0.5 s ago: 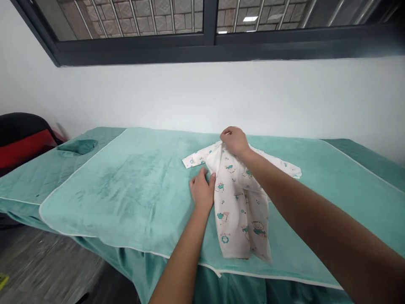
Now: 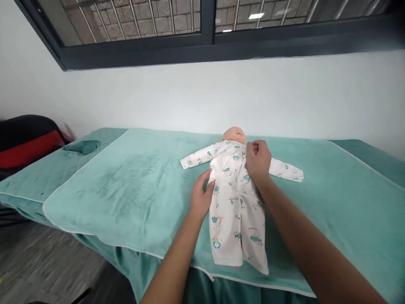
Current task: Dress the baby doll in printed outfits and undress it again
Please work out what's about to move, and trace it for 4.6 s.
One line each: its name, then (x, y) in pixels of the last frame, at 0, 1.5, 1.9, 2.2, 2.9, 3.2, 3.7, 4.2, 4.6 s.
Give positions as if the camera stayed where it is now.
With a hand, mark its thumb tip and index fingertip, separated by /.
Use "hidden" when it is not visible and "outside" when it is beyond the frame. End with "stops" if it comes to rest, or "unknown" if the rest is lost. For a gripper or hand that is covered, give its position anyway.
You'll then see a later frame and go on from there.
left hand: (213, 181)/(211, 170) (236, 145)/(239, 144) (226, 137)/(229, 138) (229, 140)/(231, 143) (226, 138)/(228, 137) (231, 139)/(232, 141) (229, 140)/(231, 142) (228, 141)/(230, 136) (228, 142)/(232, 139)
right hand: (249, 145)/(249, 146) (240, 144)/(239, 143) (240, 145)/(240, 143) (240, 145)/(240, 142) (240, 145)/(239, 142) (238, 145)/(237, 142) (240, 144)/(238, 141) (237, 141)/(232, 140) (237, 142)/(233, 142)

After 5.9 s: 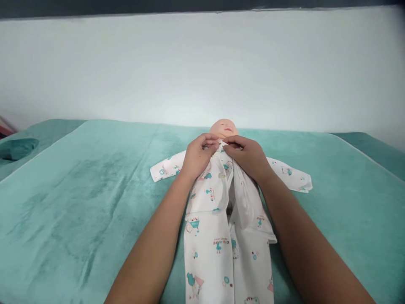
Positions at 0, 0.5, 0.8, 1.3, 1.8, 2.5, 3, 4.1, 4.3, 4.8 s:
left hand: (217, 146)/(219, 140) (212, 147)/(222, 146) (210, 148)/(221, 149) (208, 151)/(219, 151) (222, 161)/(221, 161) (228, 157)/(228, 160) stops
right hand: (228, 149)/(222, 145) (227, 149)/(222, 148) (233, 141)/(232, 152) (228, 145)/(236, 156) (235, 166)/(240, 169) (234, 155)/(236, 162) (233, 155)/(233, 164) (230, 162)/(231, 159) (230, 162)/(231, 159) (225, 163)/(230, 159)

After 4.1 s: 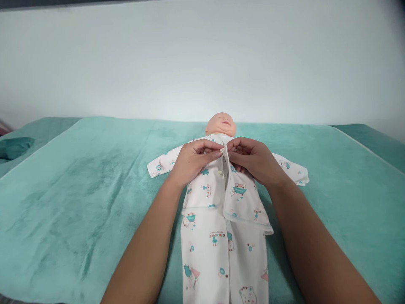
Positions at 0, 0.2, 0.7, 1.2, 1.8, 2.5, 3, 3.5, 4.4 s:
left hand: (224, 153)/(223, 150) (224, 152)/(224, 150) (223, 153)/(222, 151) (219, 154)/(219, 146) (221, 150)/(217, 146) (218, 167)/(220, 167) (221, 181)/(218, 182) (227, 178)/(221, 176) (224, 176)/(220, 171)
right hand: (225, 156)/(226, 153) (225, 155)/(226, 152) (220, 157)/(225, 153) (221, 158)/(224, 153) (224, 153)/(225, 152) (217, 188)/(236, 194) (226, 183)/(241, 192) (223, 173)/(238, 189) (222, 183)/(228, 177)

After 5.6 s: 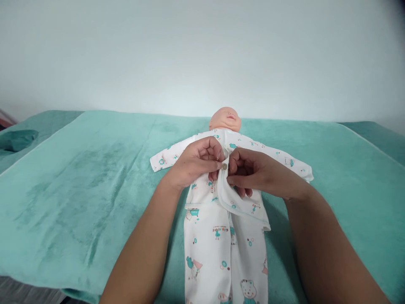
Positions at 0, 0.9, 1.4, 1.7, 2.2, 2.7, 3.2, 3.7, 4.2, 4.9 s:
white baby shirt with teal prints: (225, 173) (225, 173) (225, 173) (225, 173) (225, 173) (225, 173) (226, 175) (227, 175) (227, 171) (241, 200)
left hand: (226, 167)/(215, 160) (222, 151)/(224, 151) (225, 151)/(223, 166) (223, 147)/(229, 153) (225, 148)/(224, 163) (220, 147)/(215, 164) (197, 206)/(190, 202) (165, 190)/(162, 177) (148, 168)/(153, 162) outside/(196, 299)
right hand: (228, 182)/(237, 176) (227, 169)/(236, 186) (229, 184)/(236, 193) (228, 181)/(236, 192) (228, 182)/(235, 192) (222, 191)/(236, 198) (251, 234)/(251, 221) (290, 219)/(289, 206) (304, 168)/(299, 163) outside

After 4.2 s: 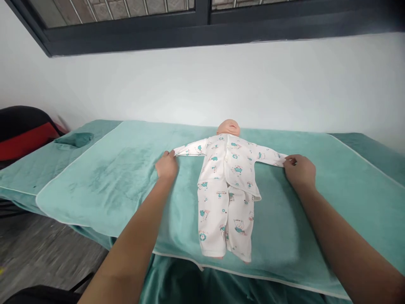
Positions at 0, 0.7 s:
left hand: (173, 158)/(175, 155) (201, 235)/(205, 223)
right hand: (287, 162)/(285, 160) (251, 259)/(254, 241)

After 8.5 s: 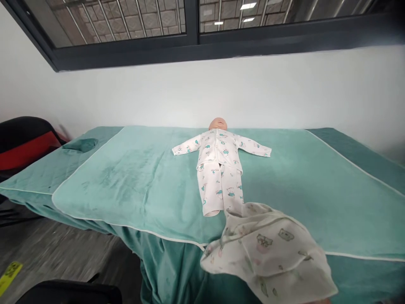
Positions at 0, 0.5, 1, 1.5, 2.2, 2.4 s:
cream baby outfit with green animal prints: hidden (340, 175) (281, 167) stops

